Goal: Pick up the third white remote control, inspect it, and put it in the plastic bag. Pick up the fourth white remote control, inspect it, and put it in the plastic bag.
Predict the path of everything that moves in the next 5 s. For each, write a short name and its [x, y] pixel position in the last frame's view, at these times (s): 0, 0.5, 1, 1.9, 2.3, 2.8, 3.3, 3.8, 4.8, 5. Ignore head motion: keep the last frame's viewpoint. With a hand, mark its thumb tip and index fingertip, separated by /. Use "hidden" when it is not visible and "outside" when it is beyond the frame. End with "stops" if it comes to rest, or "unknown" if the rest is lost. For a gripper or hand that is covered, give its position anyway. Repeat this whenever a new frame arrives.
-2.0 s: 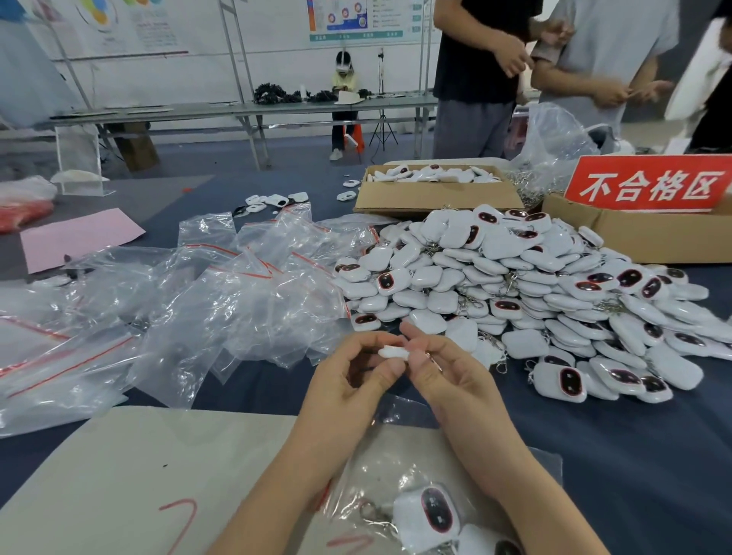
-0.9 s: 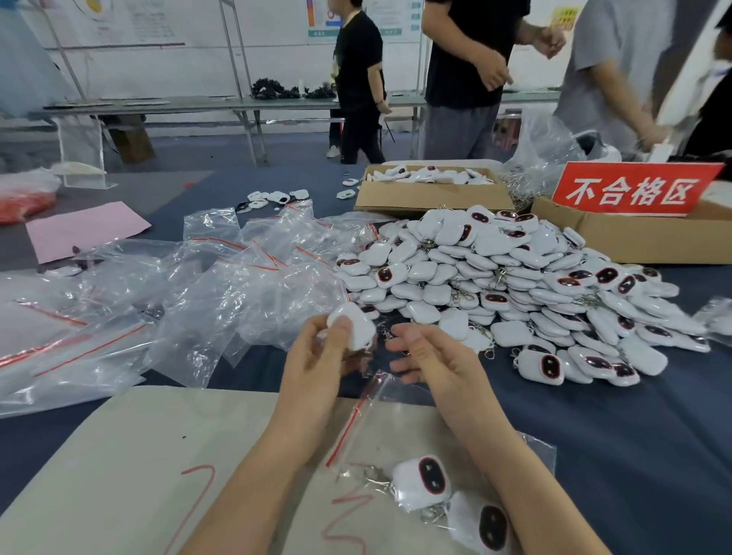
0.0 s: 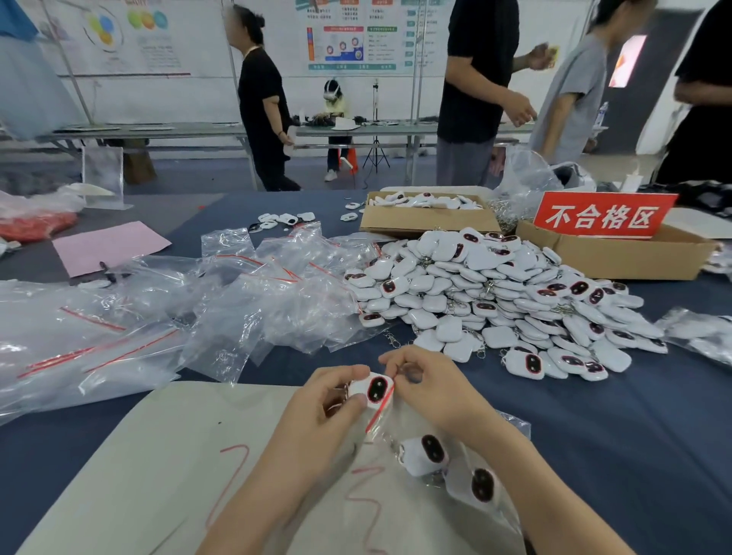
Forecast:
white keychain remote control: [371, 390] [379, 385] [420, 437] [442, 472] stops
white keychain remote control: [429, 341] [429, 341] [429, 341] [429, 341] [436, 342] [418, 332] [406, 343] stops
clear zip bag with red seal containing remotes: [440, 458] [442, 453] [449, 450] [418, 458] [419, 451] stops
left hand: [363, 397]/[371, 372] [373, 380]/[387, 354] [398, 401]/[408, 352] [365, 392]/[353, 450] [359, 318]/[371, 351] [405, 346]/[407, 342] [401, 346]/[405, 338] [399, 347]/[403, 340] [402, 352]/[404, 338] [404, 360]/[405, 339]
right hand: [395, 378]/[381, 382] [393, 369]/[387, 374] [392, 363]/[380, 366] [431, 352]/[448, 320] [429, 344]/[431, 326] [415, 338]/[416, 327] [409, 343]/[410, 335] stops

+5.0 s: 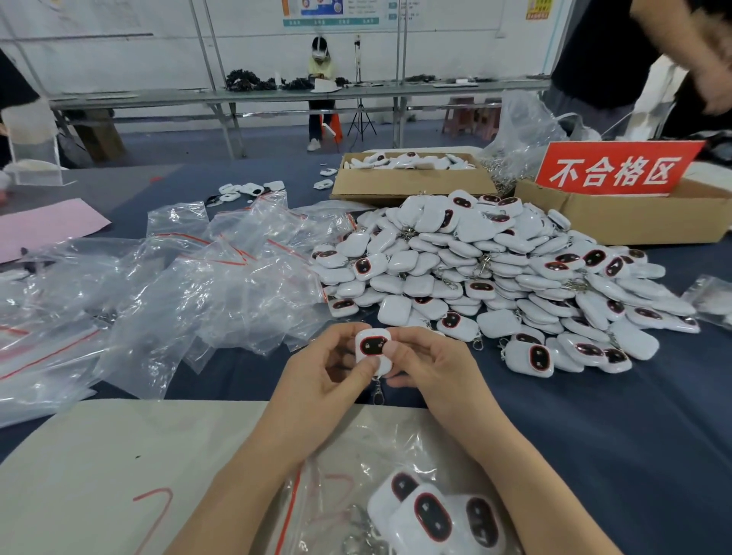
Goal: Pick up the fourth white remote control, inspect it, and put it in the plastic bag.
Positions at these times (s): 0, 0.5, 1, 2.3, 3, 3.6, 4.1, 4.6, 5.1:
left hand: [375, 362]/[376, 335] [373, 362]/[376, 334] [369, 351]/[380, 332] [371, 360]/[372, 345] [369, 362]/[371, 350] [356, 330]/[366, 321] [373, 347]/[384, 329] [371, 349]/[380, 337] [377, 353]/[373, 322]
right hand: [381, 339]/[374, 330] [379, 354]/[372, 340] [382, 347]/[379, 331] [382, 357]/[383, 348] [383, 356]/[382, 348] [376, 358]/[364, 337] [396, 341]/[387, 330] [391, 342]/[388, 337] [385, 344]/[381, 327]

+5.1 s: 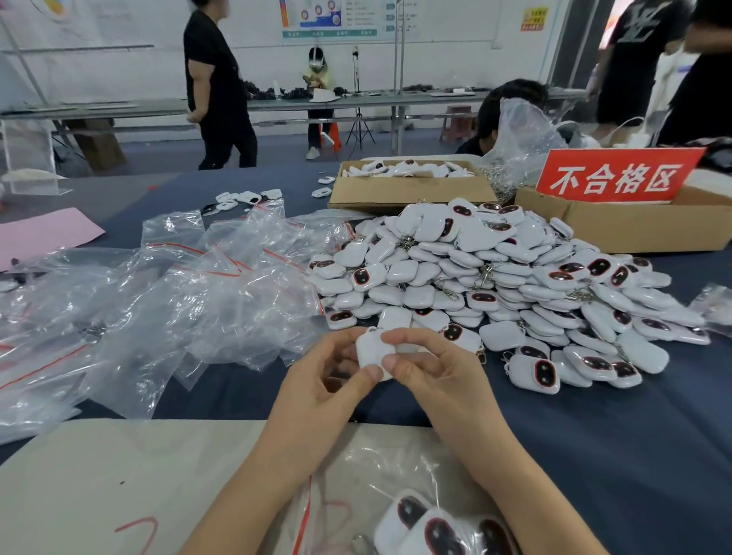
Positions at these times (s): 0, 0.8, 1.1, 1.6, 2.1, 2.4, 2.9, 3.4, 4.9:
white keychain remote control: [435, 537] [435, 537] [435, 537] [435, 537] [435, 537] [435, 537] [435, 537] [435, 537] outside
white keychain remote control: [375, 351] [377, 360] [377, 360] [379, 361] [371, 351] [375, 355] [376, 364] [375, 363] [322, 509]
clear zip bag with red seal containing remotes: [403, 499] [403, 499] [403, 499] [403, 499] [403, 499] [403, 499] [403, 499] [403, 499] [404, 540]
left hand: [378, 369]/[374, 335] [379, 363]/[373, 342] [385, 365]/[370, 340] [372, 361]/[374, 349] [361, 359]/[359, 325] [359, 364]/[363, 339] [357, 373]/[365, 359] [355, 354]/[366, 348] [298, 495]/[312, 504]
right hand: [387, 360]/[383, 341] [380, 368]/[386, 344] [372, 368]/[374, 354] [377, 368]/[374, 355] [380, 373]/[377, 356] [390, 364]/[383, 335] [386, 376]/[387, 364] [384, 367]/[384, 343] [311, 439]/[300, 456]

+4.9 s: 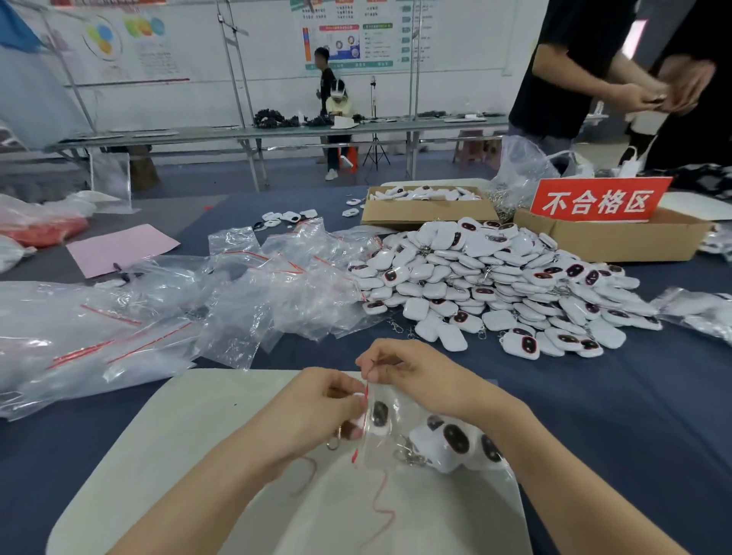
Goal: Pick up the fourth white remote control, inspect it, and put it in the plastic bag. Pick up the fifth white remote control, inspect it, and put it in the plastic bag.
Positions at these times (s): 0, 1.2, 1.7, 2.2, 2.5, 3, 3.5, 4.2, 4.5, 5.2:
white keychain remote control: [444, 446] [459, 440] stops
white keychain remote control: [373, 414] [413, 415] stops
white keychain remote control: [429, 328] [429, 328] [439, 341] [435, 334] [415, 335] [404, 323] [406, 329] stops
clear zip bag with red seal containing remotes: [426, 433] [411, 429] [466, 431] [431, 439] stops
left hand: [359, 403]/[367, 410] [401, 329]/[409, 339] [506, 415]/[493, 408] [421, 327]/[427, 310] [421, 329]/[427, 313] [402, 309]/[412, 298] [407, 316]/[414, 311] [404, 317]/[413, 309] [407, 320]/[414, 309] [410, 330]/[412, 306]
right hand: [365, 371]/[361, 376] [425, 336]/[443, 307] [435, 343]/[439, 321] [450, 323]/[440, 323] [426, 317]/[417, 329] [412, 313]/[406, 304] [413, 316]/[405, 312] [415, 315]/[407, 305] [416, 317]/[406, 312] [417, 325]/[411, 315]

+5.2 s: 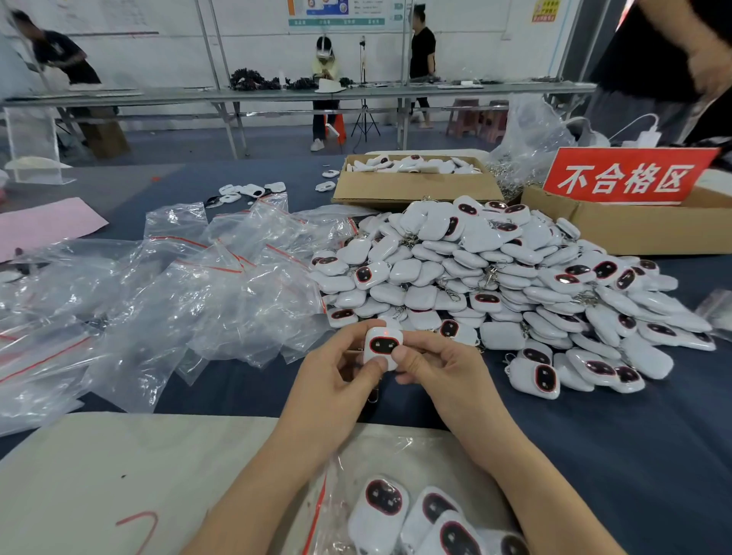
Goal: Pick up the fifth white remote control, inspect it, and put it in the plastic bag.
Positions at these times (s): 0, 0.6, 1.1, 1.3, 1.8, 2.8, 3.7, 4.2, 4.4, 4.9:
white keychain remote control: [382, 348] [392, 345] [394, 341] [380, 342] [388, 350] [382, 345] [383, 347] [385, 344] [394, 338] [380, 338]
left hand: [385, 357]/[389, 325] [391, 353]/[397, 340] [395, 349]/[394, 320] [382, 355]/[384, 320] [383, 360]/[386, 335] [384, 348]/[396, 322] [378, 345]/[383, 339] [366, 349]/[381, 319] [365, 341]/[381, 322] [357, 334]/[381, 315]
right hand: [395, 350]/[387, 338] [402, 345]/[391, 330] [407, 344]/[392, 335] [396, 351]/[385, 316] [397, 357]/[390, 334] [396, 355]/[394, 345] [398, 350]/[403, 327] [391, 357]/[396, 345] [399, 357]/[410, 352] [400, 368]/[386, 368]

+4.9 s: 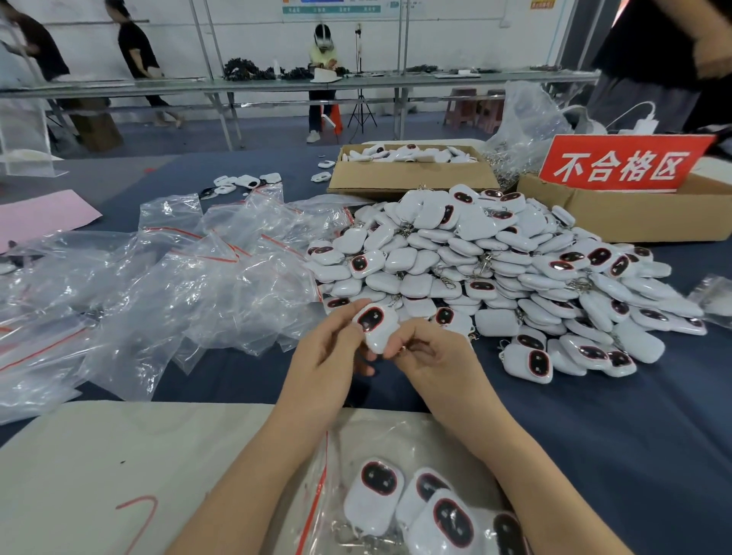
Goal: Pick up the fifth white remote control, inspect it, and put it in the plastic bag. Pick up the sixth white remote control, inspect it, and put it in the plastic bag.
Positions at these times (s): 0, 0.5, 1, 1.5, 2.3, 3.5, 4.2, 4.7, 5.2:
white keychain remote control: [443, 526] [443, 526] [435, 530] [429, 520] [450, 529] stops
white keychain remote control: [374, 494] [374, 494] [372, 495] [382, 458] [386, 490] [380, 496] stops
white keychain remote control: [376, 326] [284, 375] [314, 475] [360, 475] [380, 540] [383, 547] [383, 547] hidden hidden
clear zip bag with red seal containing remotes: [408, 486] [408, 486] [408, 503] [412, 487] [407, 502] [410, 491] stops
left hand: [353, 322]/[377, 303] [277, 374]/[293, 354] [310, 465]/[325, 450] [321, 428]/[336, 409] [333, 487]/[352, 423] [389, 339]/[393, 322] [380, 313]/[396, 308] [385, 316]/[401, 304] [385, 317]/[404, 302]
right hand: [396, 355]/[381, 354] [337, 390]/[330, 377] [324, 421]/[325, 418] [325, 379]/[327, 389] [325, 398]/[321, 405] [393, 329]/[393, 321] [386, 328]/[392, 302] [395, 319]/[391, 305] [395, 318]/[389, 305]

